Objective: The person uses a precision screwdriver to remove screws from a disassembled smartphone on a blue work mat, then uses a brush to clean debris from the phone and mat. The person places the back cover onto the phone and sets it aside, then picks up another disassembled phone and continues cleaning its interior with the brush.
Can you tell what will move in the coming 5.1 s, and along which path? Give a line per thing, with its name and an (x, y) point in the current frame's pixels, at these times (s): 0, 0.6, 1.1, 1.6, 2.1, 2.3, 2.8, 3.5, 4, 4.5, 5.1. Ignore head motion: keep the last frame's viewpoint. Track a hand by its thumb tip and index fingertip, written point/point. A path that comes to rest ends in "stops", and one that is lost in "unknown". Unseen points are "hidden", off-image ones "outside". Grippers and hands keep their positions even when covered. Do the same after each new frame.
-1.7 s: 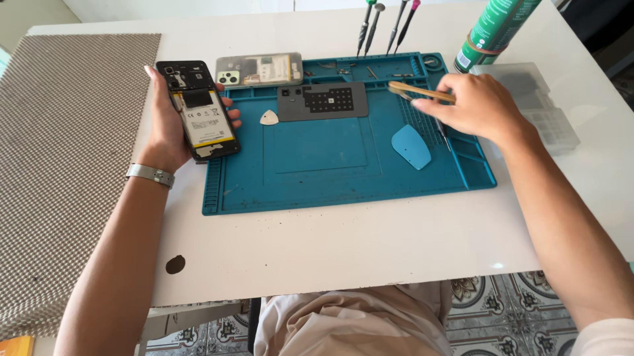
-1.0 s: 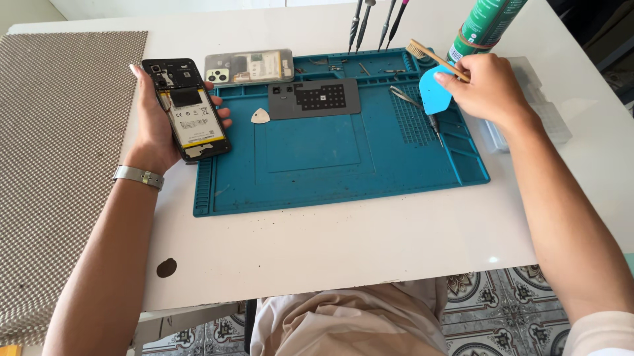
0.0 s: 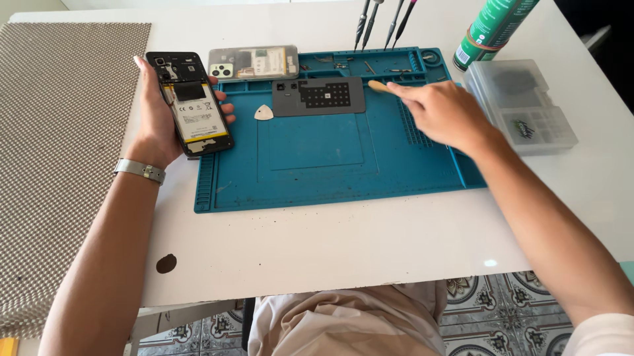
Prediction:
opened black smartphone: (190, 104) (191, 101) (191, 102) (192, 105) (191, 103) (193, 106) (189, 102) (189, 102) (185, 103) (162, 99) (145, 96)
wooden toothbrush: (399, 92) (406, 97) (406, 129) (394, 134) (394, 156) (391, 143) (402, 172) (356, 144) (302, 148) (242, 189) (240, 126)
left hand: (131, 58)/(213, 81) (133, 58)/(212, 82) (133, 59)/(212, 82) (136, 64)/(213, 84) (135, 61)/(213, 82) (133, 60)/(213, 84) (130, 57)/(212, 82) (130, 60)/(211, 82) (125, 62)/(207, 80) (89, 80)/(170, 70) (76, 98)/(143, 68)
right hand: (406, 100)/(387, 85) (415, 101)/(398, 85) (410, 137)/(395, 129) (397, 141)/(379, 133) (407, 165)/(385, 159) (404, 153)/(384, 144) (419, 179)/(403, 174) (367, 153)/(350, 144) (304, 157)/(292, 159) (243, 191)/(223, 185) (251, 132)/(239, 124)

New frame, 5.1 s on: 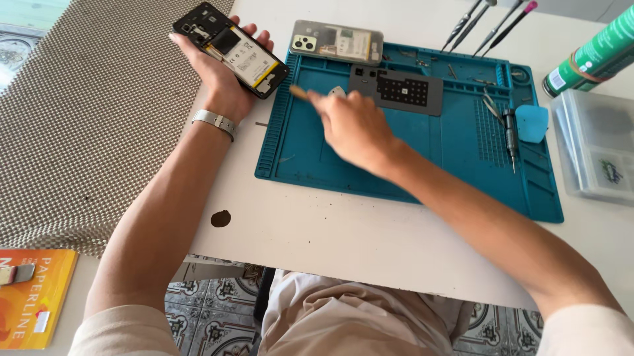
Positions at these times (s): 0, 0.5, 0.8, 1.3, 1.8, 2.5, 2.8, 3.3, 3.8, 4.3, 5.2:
opened black smartphone: (231, 49) (242, 47) (247, 51) (249, 52) (248, 52) (253, 51) (250, 51) (250, 51) (252, 46) (253, 51) (249, 55)
wooden toothbrush: (315, 101) (319, 114) (302, 174) (308, 161) (306, 174) (316, 171) (359, 179) (372, 185) (388, 167) (393, 140) (362, 166)
left hand: (170, 37)/(237, 21) (183, 22)/(256, 20) (183, 15)/(260, 22) (188, 17)/(264, 27) (186, 15)/(264, 26) (190, 16)/(264, 27) (189, 13)/(265, 24) (188, 14)/(264, 27) (189, 10)/(263, 23) (194, 15)/(267, 28) (192, 19)/(265, 32)
right hand: (325, 109)/(314, 98) (320, 122)/(308, 119) (311, 177)/(292, 168) (317, 171)/(299, 164) (315, 174)/(292, 165) (345, 173)/(311, 163) (392, 172)/(355, 160) (400, 179)/(368, 171) (412, 174)/(384, 167) (407, 159)/(385, 149) (394, 176)/(361, 163)

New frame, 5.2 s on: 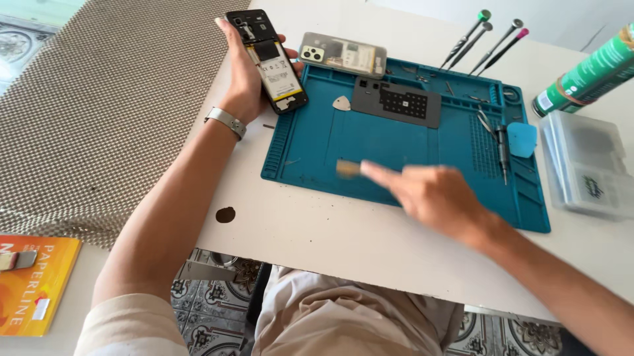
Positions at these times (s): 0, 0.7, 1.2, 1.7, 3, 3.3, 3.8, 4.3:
wooden toothbrush: (369, 172) (320, 157) (334, 170) (467, 192) (516, 126) (507, 130) (484, 128) (469, 142)
left hand: (217, 24)/(283, 42) (218, 28)/(283, 44) (218, 24)/(282, 43) (219, 23)/(287, 41) (222, 15)/(289, 38) (222, 19)/(288, 41) (227, 18)/(292, 39) (227, 16)/(293, 37)
right hand: (399, 183)/(369, 169) (342, 170)/(321, 153) (361, 178)/(329, 163) (487, 212)/(465, 188) (529, 141)/(510, 121) (511, 139)/(492, 126) (495, 139)/(480, 125) (477, 149)/(464, 139)

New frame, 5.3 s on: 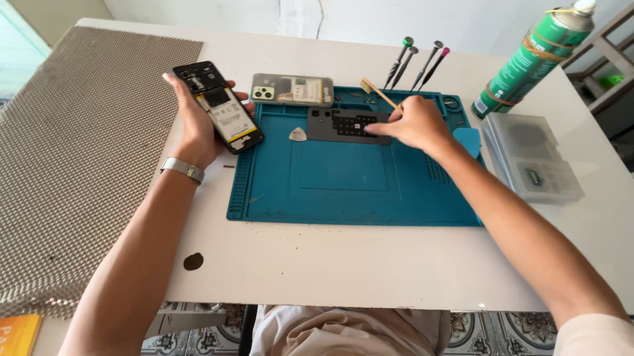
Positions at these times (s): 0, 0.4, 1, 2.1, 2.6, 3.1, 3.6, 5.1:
wooden toothbrush: (387, 100) (392, 97) (328, 63) (285, 98) (287, 120) (288, 127) (280, 127) (290, 195)
gray phone back cover: (349, 126) (357, 121) (292, 86) stops
left hand: (162, 77)/(231, 86) (158, 79)/(228, 86) (162, 78)/(231, 86) (161, 79)/(231, 85) (149, 82)/(222, 82) (148, 82)/(222, 81) (151, 83)/(220, 77) (155, 80)/(225, 79)
right hand: (370, 130)/(397, 124) (390, 114)/(403, 122) (316, 78)/(337, 66) (299, 111)/(299, 92) (289, 125)/(279, 115) (294, 135)/(287, 132) (283, 132)/(276, 129) (306, 199)/(292, 195)

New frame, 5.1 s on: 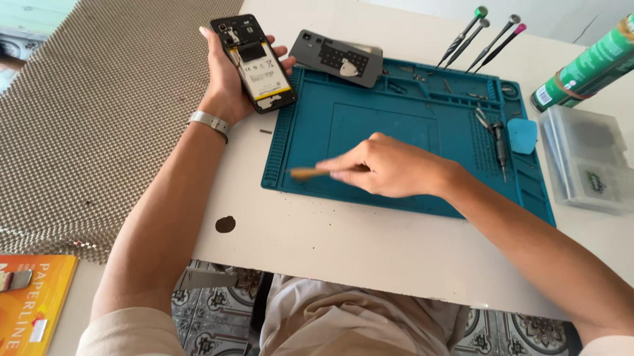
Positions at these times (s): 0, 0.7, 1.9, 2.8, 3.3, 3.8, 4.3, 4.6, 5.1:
wooden toothbrush: (327, 171) (357, 129) (356, 170) (468, 125) (466, 108) (468, 98) (427, 91) (427, 89) (400, 183)
right hand: (344, 177)/(329, 171) (364, 139)/(353, 127) (357, 175)/(334, 162) (471, 139)/(460, 124) (467, 120)/(459, 106) (471, 105)/(463, 91) (432, 101)/(427, 91) (433, 99)/(428, 94) (409, 202)/(413, 201)

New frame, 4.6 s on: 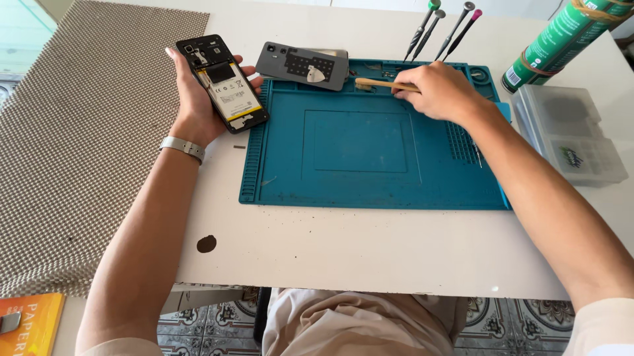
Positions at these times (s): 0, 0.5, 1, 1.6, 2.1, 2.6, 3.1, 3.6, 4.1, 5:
opened black smartphone: (222, 83) (221, 82) (222, 84) (224, 83) (222, 82) (221, 80) (221, 81) (216, 79) (253, 73) (335, 113)
wooden toothbrush: (392, 85) (374, 181) (402, 131) (447, 138) (451, 177) (483, 146) (488, 132) (497, 159) (491, 155) (447, 144)
left hand: (166, 52)/(239, 58) (167, 53)/(238, 58) (168, 54)/(239, 60) (168, 53)/(241, 62) (168, 50)/(240, 58) (166, 50)/(237, 58) (167, 51)/(239, 58) (160, 50)/(233, 57) (192, 36)/(265, 50) (334, 123)/(332, 86)
right hand: (399, 94)/(394, 90) (384, 198)/(389, 197) (412, 147)/(417, 151) (453, 154)/(434, 144) (464, 181)/(447, 176) (499, 158)/(483, 149) (504, 147)/(492, 139) (505, 159)/(488, 151) (504, 159)/(489, 154) (459, 155)/(443, 145)

